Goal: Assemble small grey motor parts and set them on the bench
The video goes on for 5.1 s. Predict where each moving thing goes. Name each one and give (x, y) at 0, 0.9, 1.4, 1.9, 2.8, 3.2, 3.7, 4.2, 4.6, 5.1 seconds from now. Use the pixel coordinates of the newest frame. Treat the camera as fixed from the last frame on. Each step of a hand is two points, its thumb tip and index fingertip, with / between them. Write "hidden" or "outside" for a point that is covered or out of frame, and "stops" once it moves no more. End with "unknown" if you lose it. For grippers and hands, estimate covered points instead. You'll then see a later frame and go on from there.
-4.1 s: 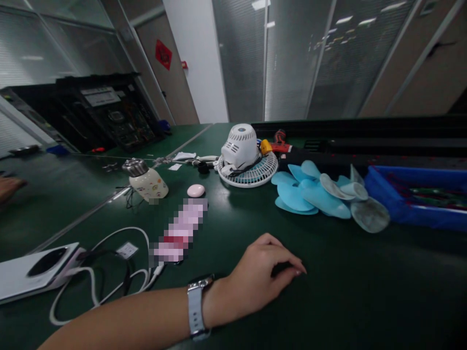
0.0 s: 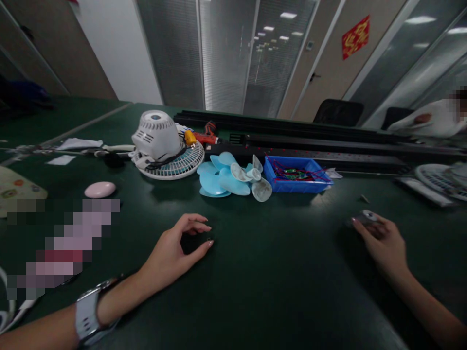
small grey cylindrical motor: (365, 221) (238, 221) (237, 222) (237, 224) (237, 224) (239, 221) (237, 223) (238, 222) (299, 205) (345, 216)
tiny dark ring: hidden (208, 239) (205, 240) (243, 212) hidden hidden hidden hidden hidden hidden
left hand: (209, 242)/(206, 222) (188, 226)/(192, 218) (191, 227)/(192, 220) (193, 228)/(193, 219) (196, 230)/(196, 222) stops
right hand: (352, 219)/(365, 213) (234, 234)/(237, 210) (210, 243)/(208, 236) (249, 217)/(243, 211) (244, 219)/(234, 215) (235, 233)/(233, 211) (242, 223)/(236, 214) (235, 230)/(235, 214) (296, 209)/(301, 194) (340, 214)/(350, 203)

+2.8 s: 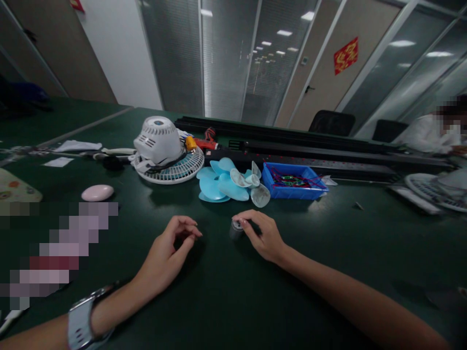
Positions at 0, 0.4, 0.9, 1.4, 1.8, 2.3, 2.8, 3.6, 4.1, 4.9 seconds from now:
small grey cylindrical motor: (236, 229) (238, 226) (237, 228) (238, 227) (297, 211) (341, 222) (259, 227) (228, 236) (228, 235) (350, 224)
tiny dark ring: hidden hidden hidden hidden hidden hidden hidden hidden (220, 229) (210, 238)
left hand: (195, 235)/(195, 226) (196, 235)/(196, 226) (196, 236)/(196, 227) (196, 236)/(196, 227) (197, 235)/(197, 227) (196, 236)/(196, 226) (198, 237)/(197, 226) (224, 233)/(216, 220) (213, 228)/(197, 219) (190, 229)/(192, 245)
right hand: (243, 224)/(234, 220) (235, 238)/(232, 216) (241, 228)/(236, 219) (234, 235)/(235, 219) (294, 215)/(299, 200) (336, 220)/(346, 210) (256, 236)/(261, 210) (224, 250)/(226, 216) (223, 250)/(225, 215) (343, 223)/(360, 208)

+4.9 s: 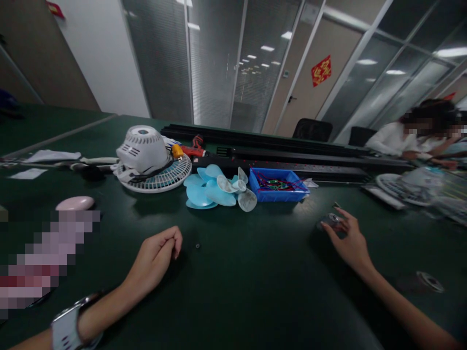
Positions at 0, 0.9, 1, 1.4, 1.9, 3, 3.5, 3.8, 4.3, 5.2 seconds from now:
small grey cylindrical motor: (328, 223) (327, 223) (327, 223) (327, 223) (327, 223) (217, 243) (216, 244) (220, 242) (340, 222) (338, 222)
tiny dark ring: (197, 246) (201, 242) (236, 225) hidden hidden hidden (212, 228) (207, 235) (199, 245) (205, 239)
left hand: (176, 238)/(178, 254) (178, 244)/(178, 258) (179, 244)/(178, 258) (180, 244)/(179, 258) (180, 244)/(180, 258) (207, 251)/(214, 234) (206, 230)/(197, 223) (198, 242)/(198, 225) (187, 231)/(192, 229) (187, 232)/(188, 230)
right hand: (322, 222)/(336, 208) (210, 244)/(207, 238) (245, 226)/(240, 221) (338, 215)/(335, 213) (336, 215)/(332, 214) (214, 259)/(214, 221) (211, 261)/(215, 220) (218, 256)/(223, 215) (331, 219)/(348, 207) (214, 241)/(206, 235)

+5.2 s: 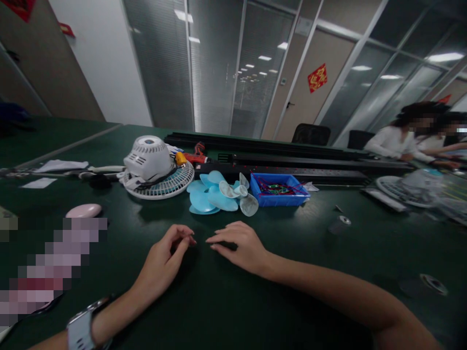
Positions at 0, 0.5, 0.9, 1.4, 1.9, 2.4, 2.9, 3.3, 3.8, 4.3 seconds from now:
small grey cylindrical motor: (339, 226) (339, 226) (339, 226) (339, 226) (342, 224) (226, 239) (206, 255) (206, 254) (255, 220) (336, 224)
tiny dark ring: (209, 244) (354, 215) hidden hidden hidden hidden hidden (195, 232) hidden hidden
left hand: (191, 237)/(192, 235) (192, 238)/(191, 234) (192, 238)/(191, 235) (193, 240)/(193, 236) (193, 239)/(193, 236) (194, 240)/(197, 237) (203, 251)/(203, 242) (190, 235)/(178, 233) (197, 244)/(193, 241) (198, 244)/(194, 241)
right hand: (218, 246)/(210, 240) (359, 216)/(358, 212) (348, 218)/(346, 213) (347, 217)/(345, 214) (333, 224)/(343, 214) (225, 252)/(223, 225) (203, 271)/(202, 228) (203, 270)/(203, 227) (252, 229)/(261, 199) (327, 227)/(344, 213)

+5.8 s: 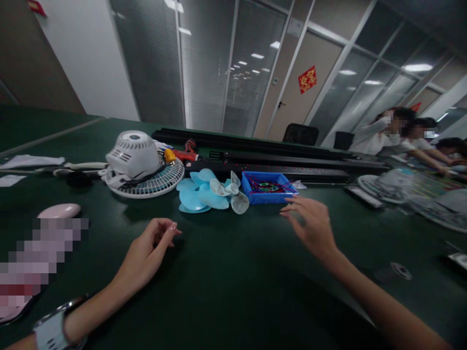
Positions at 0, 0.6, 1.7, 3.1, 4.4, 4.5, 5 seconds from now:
small grey cylindrical motor: hidden (318, 222) (318, 219) (199, 252) (325, 228) stops
tiny dark ring: hidden hidden hidden (191, 229) (191, 248) hidden hidden
left hand: (176, 228)/(175, 227) (176, 229)/(174, 226) (179, 230)/(176, 228) (180, 237)/(169, 228) stops
right hand: (285, 215)/(282, 212) (330, 213)/(329, 214) (311, 221)/(324, 213) (195, 271)/(195, 230) (203, 257)/(192, 246) (188, 257)/(181, 249) (232, 236)/(221, 235)

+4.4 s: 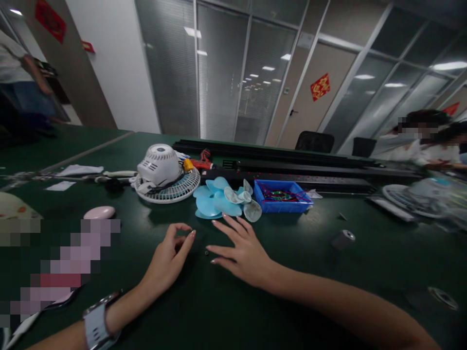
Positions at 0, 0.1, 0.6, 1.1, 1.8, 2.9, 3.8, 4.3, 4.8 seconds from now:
small grey cylindrical motor: (343, 240) (343, 240) (343, 240) (343, 240) (340, 240) (207, 261) (346, 238) (343, 242) (343, 242)
left hand: (195, 235)/(190, 231) (195, 234)/(190, 231) (196, 238)/(190, 230) (197, 239)/(191, 231) (198, 240)/(193, 231) (198, 254)/(197, 255) (200, 245)/(194, 239) (196, 238)/(192, 235) (198, 239)/(192, 234)
right hand: (217, 261)/(208, 250) (204, 260)/(197, 253) (245, 243)/(234, 242) (351, 233)/(345, 217) (344, 239)/(343, 224) (203, 280)/(200, 237) (332, 234)/(350, 215) (212, 268)/(197, 261) (325, 228)/(312, 216)

